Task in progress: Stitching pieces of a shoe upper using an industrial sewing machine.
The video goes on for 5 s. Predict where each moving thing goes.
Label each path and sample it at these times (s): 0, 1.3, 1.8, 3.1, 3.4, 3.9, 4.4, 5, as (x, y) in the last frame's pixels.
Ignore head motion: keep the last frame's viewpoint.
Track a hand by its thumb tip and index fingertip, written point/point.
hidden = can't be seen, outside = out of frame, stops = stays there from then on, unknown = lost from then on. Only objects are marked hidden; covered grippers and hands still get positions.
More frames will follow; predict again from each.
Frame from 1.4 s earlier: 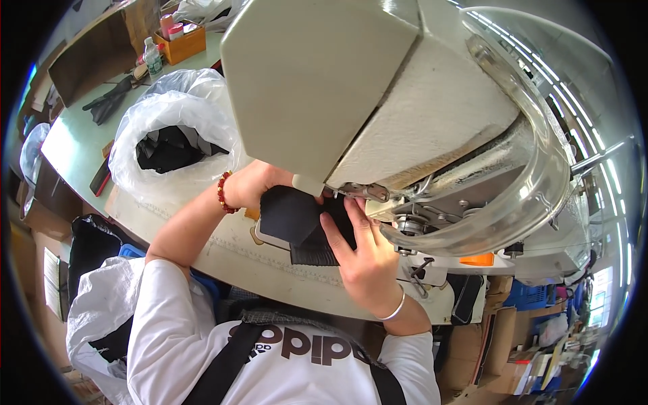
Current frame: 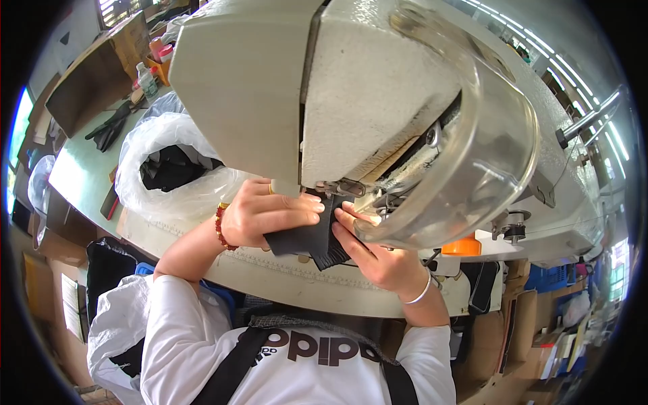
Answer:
black and gray shoe upper: (314, 231) (319, 226) (323, 222) (330, 216) (331, 215) (326, 215) (329, 208) (331, 210)
left hand: (294, 233)/(307, 215) (292, 233)/(312, 213) (295, 229)/(312, 223) (307, 234)/(313, 228) (307, 226)/(315, 220) (309, 224)/(317, 210) (305, 212)/(318, 202) (300, 220)/(314, 213)
right hand: (355, 235)/(342, 228) (354, 230)/(340, 216) (349, 229)/(345, 240) (345, 231)/(345, 242) (349, 224)/(345, 233) (350, 222)/(343, 216) (351, 212)/(341, 201) (348, 233)/(336, 218)

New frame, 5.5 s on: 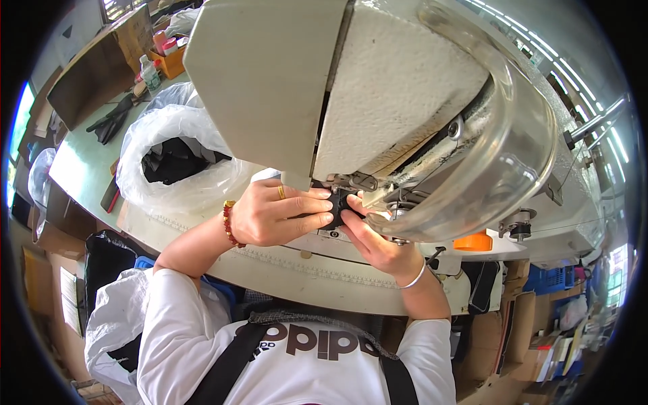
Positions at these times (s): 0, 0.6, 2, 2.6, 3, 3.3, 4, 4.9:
left hand: (310, 220)/(320, 214) (318, 220)/(322, 216) (320, 218)/(325, 218) (310, 213)/(329, 204) (305, 209)/(325, 203) (302, 209)/(326, 202) (318, 204)/(326, 197) (309, 198)/(323, 192)
right hand: (353, 223)/(340, 212) (351, 223)/(346, 219) (363, 225)/(348, 217) (386, 207)/(355, 198) (408, 200)/(358, 191) (405, 201)/(361, 188) (375, 209)/(357, 198) (370, 212)/(359, 197)

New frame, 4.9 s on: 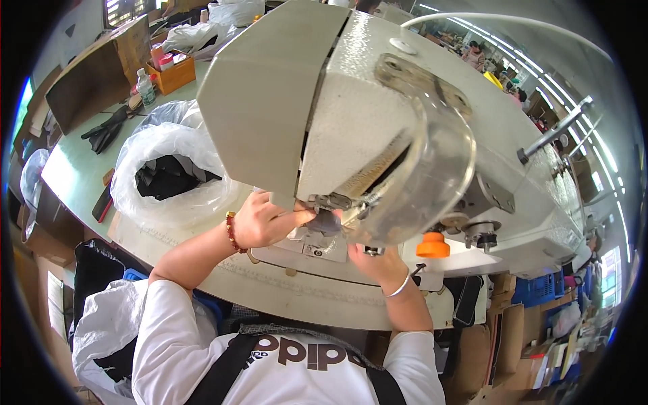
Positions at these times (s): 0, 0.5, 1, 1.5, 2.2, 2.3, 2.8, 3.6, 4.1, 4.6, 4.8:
black and gray shoe upper: (326, 223) (372, 241) (437, 343) (479, 379) hidden hidden hidden hidden hidden hidden hidden
black and gray shoe upper: hidden hidden hidden hidden (147, 373) (147, 373) (153, 368) (330, 298) (378, 289) (375, 326) (378, 338)
left hand: (294, 218)/(307, 213) (286, 239)/(300, 244) (272, 277)/(284, 274) (269, 262)/(290, 260) (149, 291)/(144, 277) (138, 310)/(133, 302) (144, 349)/(135, 329) (307, 328)/(328, 302) (323, 302)/(331, 285) (312, 325)/(320, 315) (345, 300)/(353, 297)
right hand: (353, 232)/(342, 218) (372, 264)/(368, 242) (481, 333)/(491, 319) (502, 384)/(509, 378) (434, 340)/(430, 336) (403, 339)/(400, 332) (344, 331)/(330, 320) (310, 316)/(317, 285) (385, 299)/(395, 278) (398, 315)/(406, 298) (411, 332)/(417, 317)

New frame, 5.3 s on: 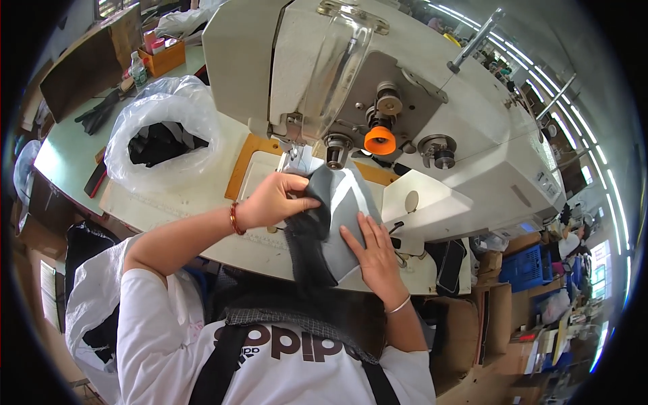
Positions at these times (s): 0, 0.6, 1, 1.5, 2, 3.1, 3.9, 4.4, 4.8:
black and gray shoe upper: (329, 225) (325, 230) (328, 225) (315, 218) (302, 211) (300, 210) (301, 212) (314, 218) (318, 218)
small black fabric panel: hidden hidden hidden hidden hidden hidden (187, 159) (273, 224) (281, 215)
left hand: (317, 204)/(318, 204) (312, 204)/(308, 208) (318, 198)/(311, 217) (299, 202)/(297, 225) (297, 186)/(297, 208) (171, 132)/(172, 132) (162, 144)/(168, 138) (270, 196)/(270, 202) (283, 184)/(289, 181)
right hand: (365, 249)/(345, 227) (360, 199)/(349, 181) (348, 198)/(353, 179) (328, 190)/(303, 173) (326, 186)/(306, 159) (330, 184)/(310, 156) (325, 185)/(306, 157) (316, 190)/(314, 181) (322, 190)/(312, 182)

